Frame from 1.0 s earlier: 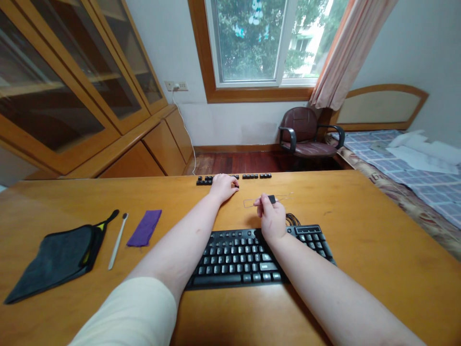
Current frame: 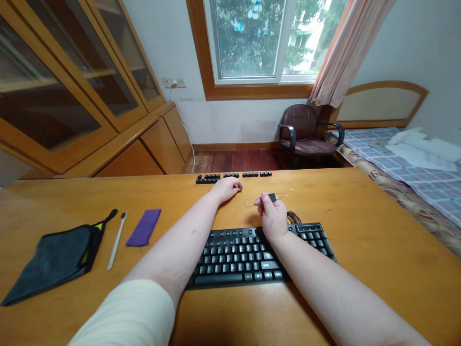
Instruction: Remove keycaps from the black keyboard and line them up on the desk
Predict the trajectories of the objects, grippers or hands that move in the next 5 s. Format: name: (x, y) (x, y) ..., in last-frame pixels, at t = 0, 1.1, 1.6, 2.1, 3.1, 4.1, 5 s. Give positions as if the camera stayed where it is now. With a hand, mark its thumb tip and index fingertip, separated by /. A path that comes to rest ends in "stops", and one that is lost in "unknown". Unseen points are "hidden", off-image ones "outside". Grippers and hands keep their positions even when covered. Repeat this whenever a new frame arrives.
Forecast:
black keycap: (236, 186) (231, 181) stops
left hand: (240, 189)/(241, 190) (236, 184)/(236, 178) (237, 186)/(237, 185) (237, 184)/(236, 183) (232, 181)/(233, 180) (231, 182)/(231, 178) (230, 174)/(230, 173)

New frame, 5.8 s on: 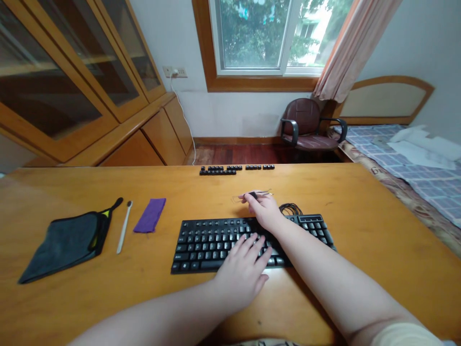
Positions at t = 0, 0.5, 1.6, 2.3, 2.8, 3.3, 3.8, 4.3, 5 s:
wire keycap puller: (253, 195) hidden (245, 222) (242, 213) (244, 209) (255, 199) (252, 198) (249, 203) (247, 205)
black keycap: hidden hidden hidden hidden hidden (241, 221) (237, 216) (232, 216) (230, 216)
left hand: (269, 279)/(273, 251) (266, 279)/(273, 251) (266, 278)/(272, 251) (267, 282)/(271, 248) (266, 282)/(271, 247) (265, 281)/(272, 246) (237, 218)/(233, 208) (238, 219)/(240, 212) (238, 219)/(240, 211)

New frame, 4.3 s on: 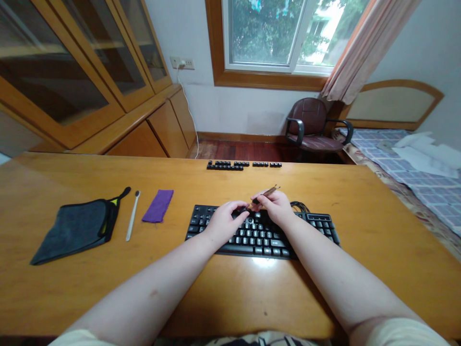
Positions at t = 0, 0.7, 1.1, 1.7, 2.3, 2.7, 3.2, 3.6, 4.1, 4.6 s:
left hand: (247, 213)/(248, 206) (247, 213)/(249, 205) (248, 214)/(250, 206) (247, 216)/(247, 204) (246, 214)/(244, 194) (248, 218)/(245, 196) (249, 221)/(247, 195) (250, 220)/(251, 209) (251, 221)/(254, 214) (252, 221)/(253, 217)
right hand: (257, 196)/(251, 201) (252, 201)/(246, 206) (252, 205)/(246, 207) (252, 204)/(245, 207) (252, 197)/(248, 203) (250, 200)/(248, 207) stops

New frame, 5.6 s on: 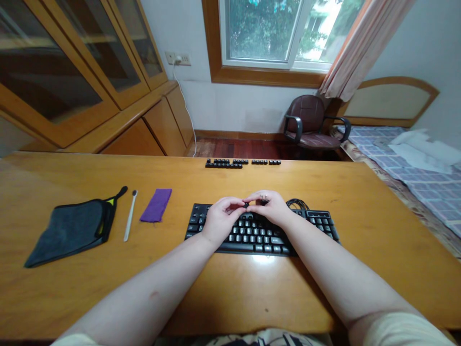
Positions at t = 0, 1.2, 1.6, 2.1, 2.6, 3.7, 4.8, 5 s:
wire keycap puller: (261, 200) (250, 163) (249, 164) (249, 163) (251, 158) (260, 199) (261, 203) (264, 201)
black keycap: (246, 205) (244, 166) stops
left hand: (245, 209)/(243, 205) (243, 211)/(248, 201) (243, 210)/(248, 201) (242, 210)/(248, 201) (243, 210)/(248, 202) (267, 250)/(269, 221) stops
right hand: (246, 209)/(243, 202) (246, 169)/(247, 166) (246, 168)/(246, 166) (245, 167)/(245, 165) (247, 157)/(248, 159) (248, 202)/(256, 207) (251, 213)/(254, 213) (254, 204)/(260, 211)

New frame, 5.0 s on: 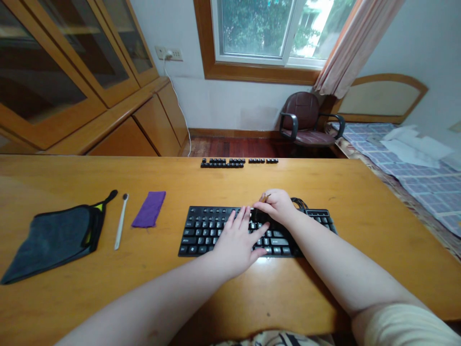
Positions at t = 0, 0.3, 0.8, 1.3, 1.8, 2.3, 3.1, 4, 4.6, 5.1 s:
wire keycap puller: (262, 202) (275, 196) (264, 199) (262, 201) (260, 203) (260, 202) (260, 207) (260, 206) (268, 188) (251, 167)
black keycap: hidden (260, 212) (250, 211) (243, 213) (241, 214) (242, 215) (244, 215) (244, 212) (252, 184) (247, 167)
left hand: (267, 252)/(269, 224) (267, 252)/(268, 224) (247, 218)/(245, 207) (247, 215)/(249, 211) (246, 215)/(249, 211) (248, 217)/(250, 213) (248, 219)/(253, 212) (239, 207)/(241, 200) (246, 216)/(246, 201) (250, 219)/(254, 212)
right hand: (252, 206)/(258, 212) (268, 189)/(269, 204) (264, 195)/(261, 202) (262, 199)/(260, 203) (258, 196)/(263, 208) (258, 194)/(262, 205) (256, 206)/(258, 213) (253, 210)/(246, 204) (253, 189)/(252, 184) (247, 167)/(250, 167)

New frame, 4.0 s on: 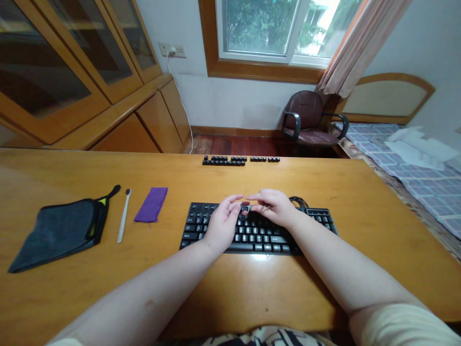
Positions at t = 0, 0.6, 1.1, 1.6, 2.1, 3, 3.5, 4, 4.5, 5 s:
wire keycap puller: (261, 204) (270, 186) (253, 165) (253, 164) (252, 164) (251, 163) (251, 163) (275, 168) (273, 187) (270, 199)
black keycap: (246, 209) (254, 182) (249, 165) stops
left hand: (240, 204)/(242, 197) (247, 213)/(247, 199) (251, 216)/(255, 210) (252, 216)/(257, 212) (251, 217)/(257, 213) (252, 217)/(258, 213) (253, 217)/(258, 212) (250, 216)/(254, 211) (251, 218)/(257, 213) (266, 249)/(271, 224)
right hand: (254, 208)/(247, 201) (254, 187)/(254, 182) (249, 165)/(252, 165) (250, 166)/(251, 165) (249, 165)/(251, 165) (249, 164)/(249, 163) (248, 163)/(249, 162) (272, 151)/(269, 166) (267, 189)/(271, 186) (267, 204)/(265, 204)

